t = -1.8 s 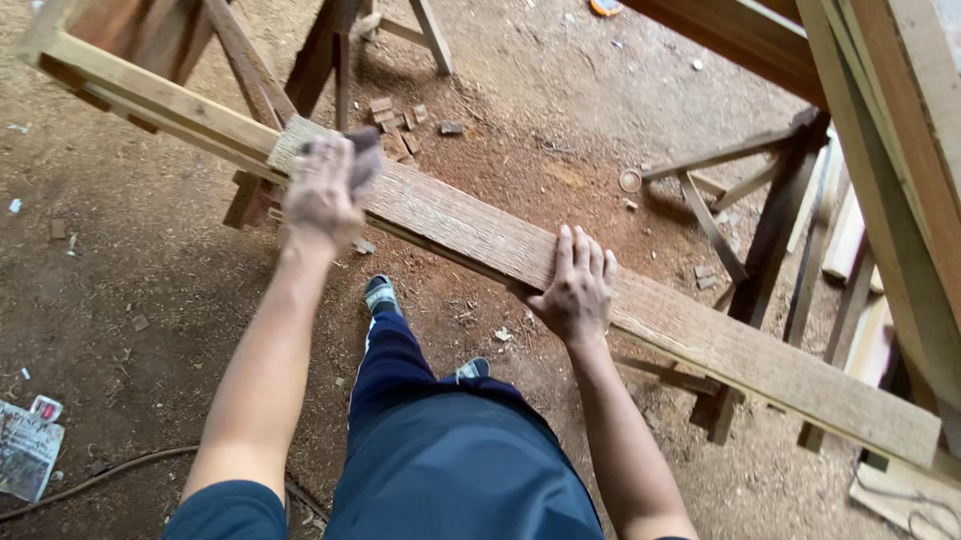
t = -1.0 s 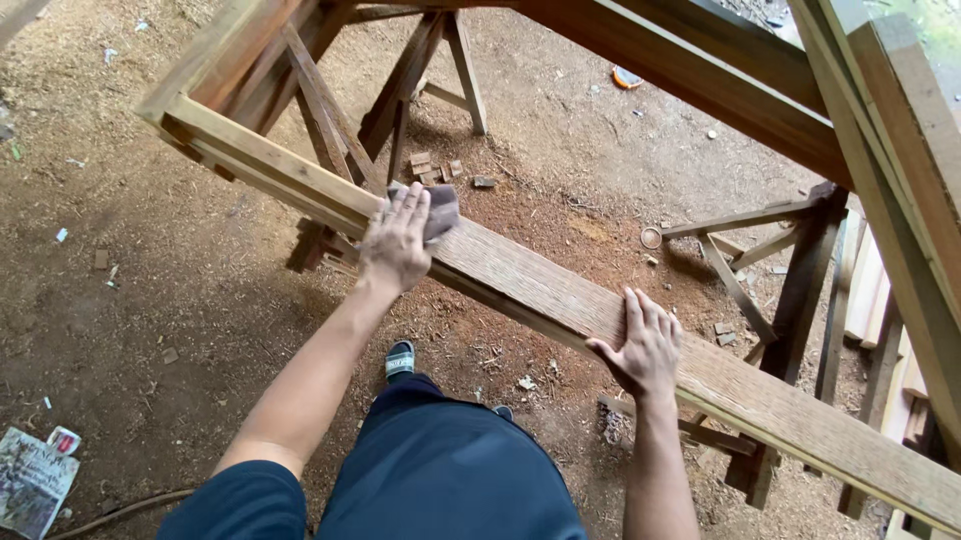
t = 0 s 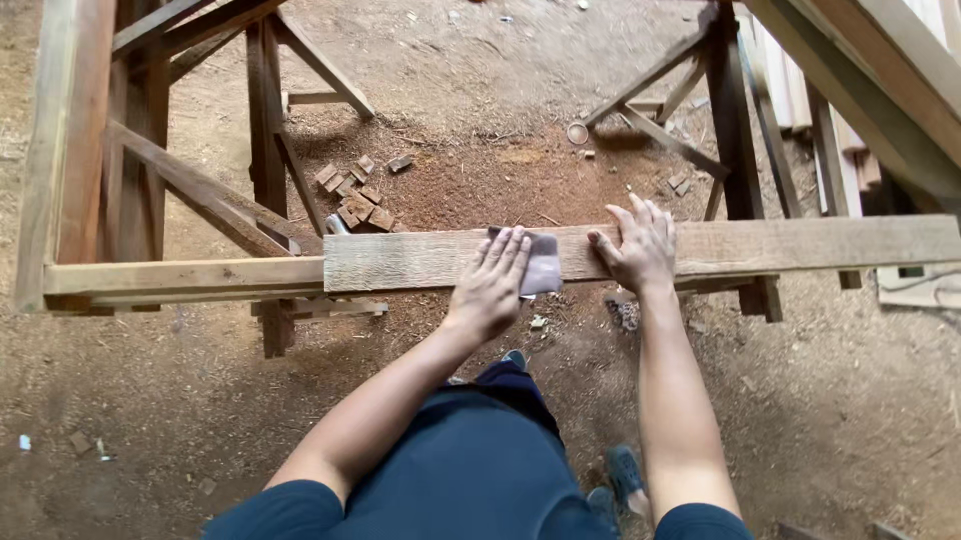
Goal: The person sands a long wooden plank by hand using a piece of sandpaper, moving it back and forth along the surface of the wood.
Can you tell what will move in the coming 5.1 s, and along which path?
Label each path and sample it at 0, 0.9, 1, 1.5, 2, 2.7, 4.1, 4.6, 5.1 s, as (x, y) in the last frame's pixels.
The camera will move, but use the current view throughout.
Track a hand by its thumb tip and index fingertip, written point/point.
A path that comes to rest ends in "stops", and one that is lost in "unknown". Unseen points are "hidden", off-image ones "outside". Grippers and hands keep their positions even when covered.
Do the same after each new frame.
folded purple-grey sandpaper: (529, 262) (552, 243) (538, 240) (547, 232) (477, 233) (456, 238) (583, 230) (671, 222) (679, 227)
long rough-grained wooden plank: (649, 251) (645, 242) (645, 242) (632, 237) (631, 224) (632, 229) (643, 223) (639, 231) (654, 239)
left hand: (514, 281)/(522, 238) (576, 286)/(551, 217) (555, 289)/(531, 233) (454, 289)/(417, 201) (441, 269)/(408, 207) (436, 274)/(413, 196) (546, 278)/(528, 188) (549, 279)/(529, 198) (550, 281)/(533, 205)
right hand: (599, 233)/(618, 205) (563, 228)/(555, 194) (526, 245)/(520, 204) (509, 263)/(522, 203) (453, 252)/(456, 205) (439, 253)/(447, 203) (565, 244)/(578, 195) (641, 234)/(665, 192) (644, 236)/(671, 195)

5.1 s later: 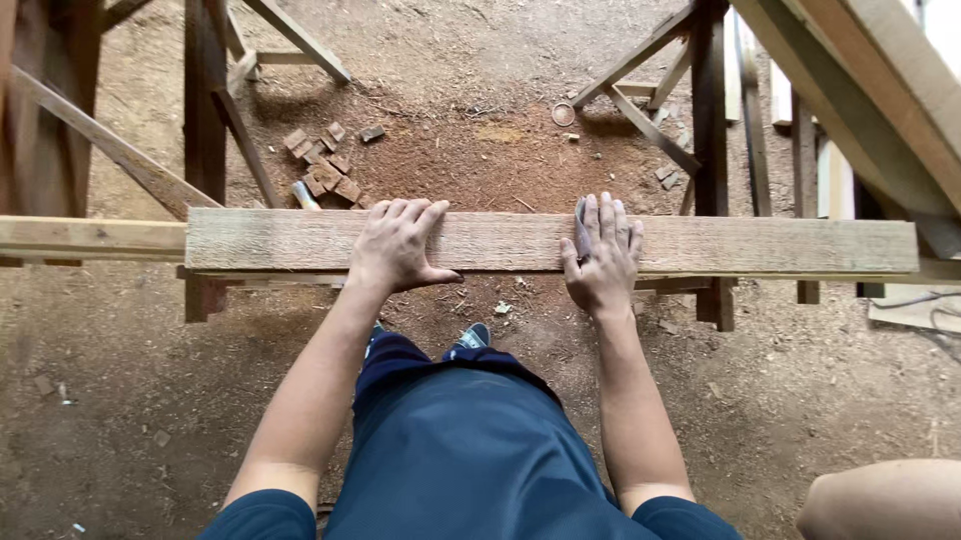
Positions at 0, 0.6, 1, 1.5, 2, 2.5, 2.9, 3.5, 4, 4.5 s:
folded purple-grey sandpaper: (599, 231) (613, 239) (609, 236) (605, 241) (604, 240) (538, 229) (511, 245) (480, 251) (542, 236) (821, 266)
long rough-grained wooden plank: (559, 243) (585, 252) (584, 249) (576, 251) (579, 252) (586, 243) (591, 242) (582, 254) (605, 246) (652, 259)
left hand: (453, 280)/(440, 199) (473, 290)/(459, 208) (463, 285)/(450, 205) (463, 288)/(450, 207) (462, 287)/(449, 205) (458, 273)/(445, 192) (469, 278)/(453, 193) (464, 277)/(458, 207) (479, 284)/(465, 203) (533, 296)/(521, 196)
right hand: (562, 237)/(595, 196) (585, 249)/(608, 207) (579, 244)/(607, 204) (576, 247)/(604, 209) (574, 250)/(604, 210) (498, 246)/(520, 194) (483, 272)/(494, 219) (459, 272)/(472, 222) (523, 254)/(522, 210) (799, 250)/(830, 238)

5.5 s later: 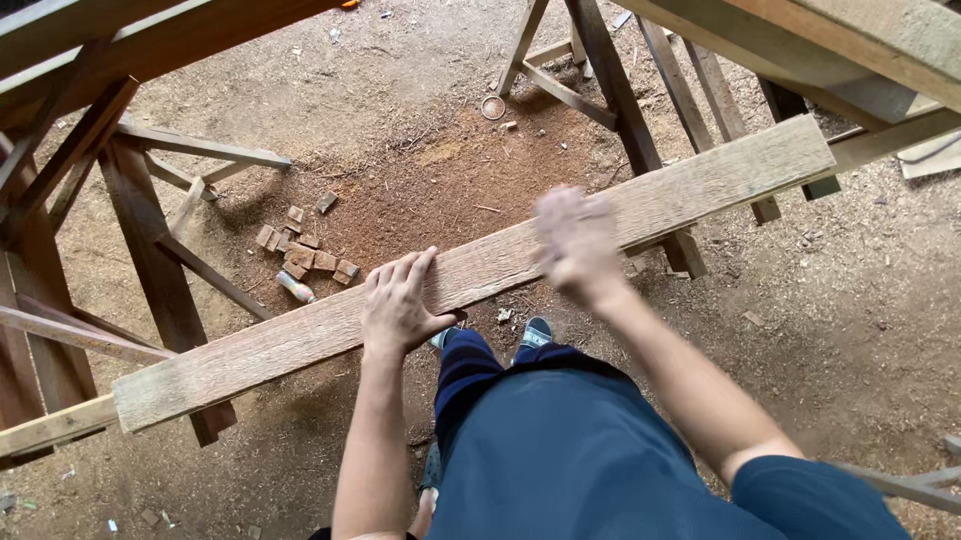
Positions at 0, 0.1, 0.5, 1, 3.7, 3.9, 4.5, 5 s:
folded purple-grey sandpaper: (568, 225) (489, 264) (657, 191) (479, 275) (690, 192) (798, 159) (740, 183) (744, 183)
long rough-grained wooden plank: (488, 262) (485, 265) (477, 269) (463, 275) (477, 276) (488, 277) (491, 285) (498, 287)
left hand: (455, 324)/(426, 246) (454, 320)/(425, 244) (447, 325)/(419, 248) (444, 326)/(416, 248) (452, 334)/(420, 256) (460, 334)/(429, 258) (466, 338)/(435, 265) (470, 339)/(438, 266)
right hand: (561, 243)/(563, 238) (466, 304)/(455, 251) (625, 204)/(641, 160) (467, 312)/(447, 269) (667, 193)/(664, 198) (753, 159)/(792, 126) (699, 188)/(738, 150) (700, 190)/(742, 151)

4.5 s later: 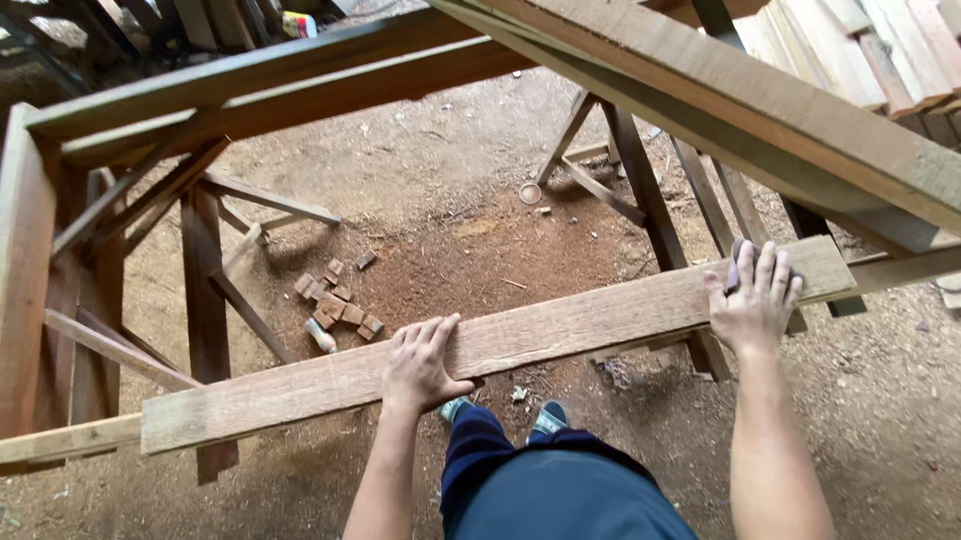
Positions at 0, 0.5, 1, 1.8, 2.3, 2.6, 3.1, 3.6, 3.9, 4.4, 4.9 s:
folded purple-grey sandpaper: (754, 270) (758, 270) (758, 265) (750, 281) (744, 279) (740, 280) (738, 275) (738, 275) (726, 286) (733, 285) (740, 283)
left hand: (473, 388)/(453, 314) (477, 390)/(455, 316) (478, 384)/(455, 313) (481, 404)/(453, 329) (471, 396)/(450, 332) (467, 371)/(452, 331) (470, 380)/(453, 329) (458, 364)/(451, 322) (461, 364)/(454, 319) (460, 378)/(450, 323) (475, 397)/(451, 326)
right hand: (712, 270)/(752, 239) (713, 272)/(757, 240) (714, 273)/(759, 239) (708, 284)/(752, 252) (704, 282)/(746, 249) (699, 287)/(740, 254) (702, 279)/(745, 249) (696, 281)/(738, 246) (691, 289)/(726, 259) (693, 296)/(729, 268) (710, 281)/(746, 255)

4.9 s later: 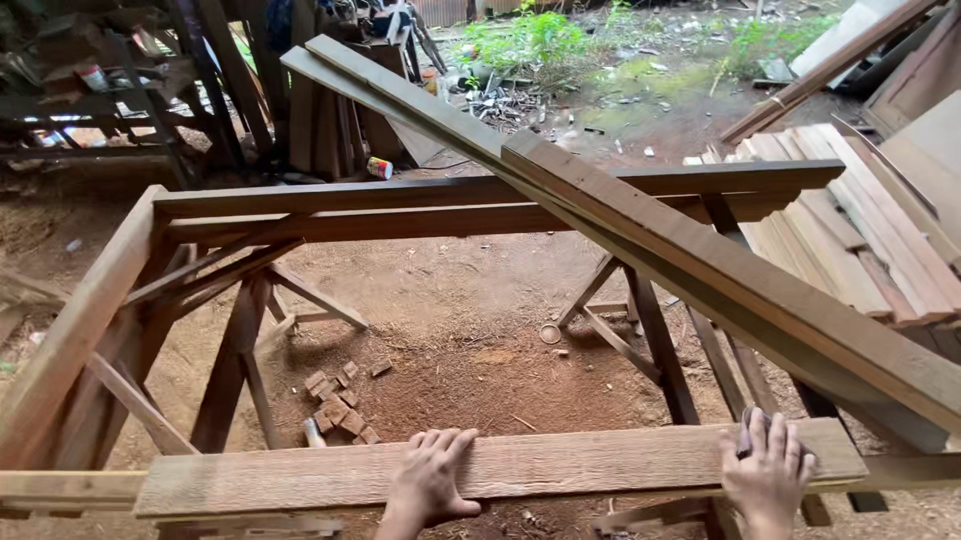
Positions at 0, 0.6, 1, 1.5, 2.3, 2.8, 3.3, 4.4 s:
long rough-grained wooden plank: (506, 467) (505, 460) (494, 460) (510, 459) (514, 457) (529, 460) (536, 464) (525, 457)

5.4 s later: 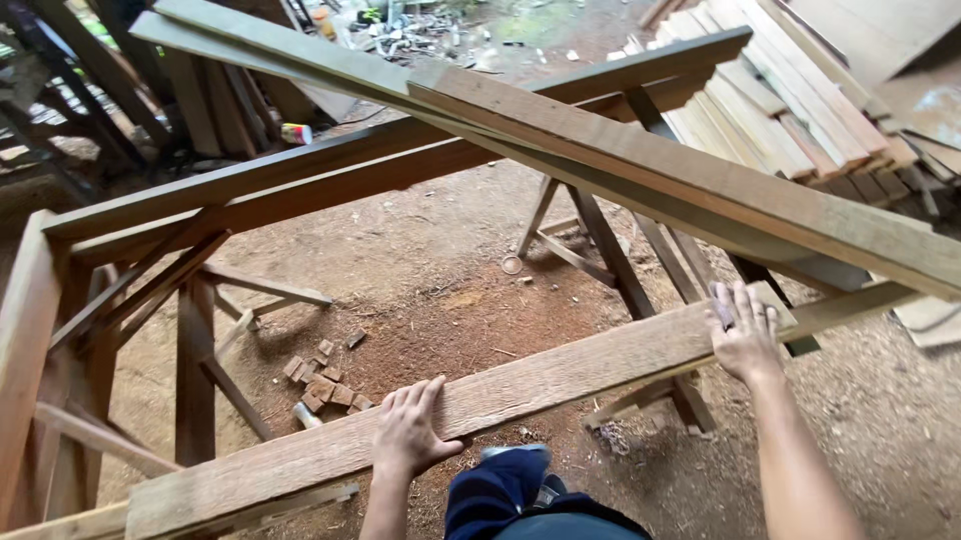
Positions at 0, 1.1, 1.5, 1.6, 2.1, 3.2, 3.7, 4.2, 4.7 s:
folded purple-grey sandpaper: (734, 309) (520, 394) (735, 307) (698, 321) (669, 334) (682, 320) (607, 358) (528, 392) (634, 337)
long rough-grained wooden plank: (480, 401) (473, 405) (462, 407) (469, 405) (481, 409) (458, 413) (454, 424) stops
left hand: (462, 449)/(437, 376) (464, 449)/(437, 378) (473, 434)/(427, 373) (499, 439)/(449, 371) (540, 436)/(502, 361) (531, 436)/(492, 364) (535, 440)/(494, 367) (531, 429)/(495, 366) (538, 435)/(495, 365)
right hand: (723, 308)/(727, 282) (515, 410)/(513, 376) (699, 318)/(708, 284) (667, 342)/(672, 300) (639, 352)/(637, 309) (655, 338)/(660, 311) (586, 378)/(580, 337) (524, 421)/(515, 376) (600, 350)/(611, 310)

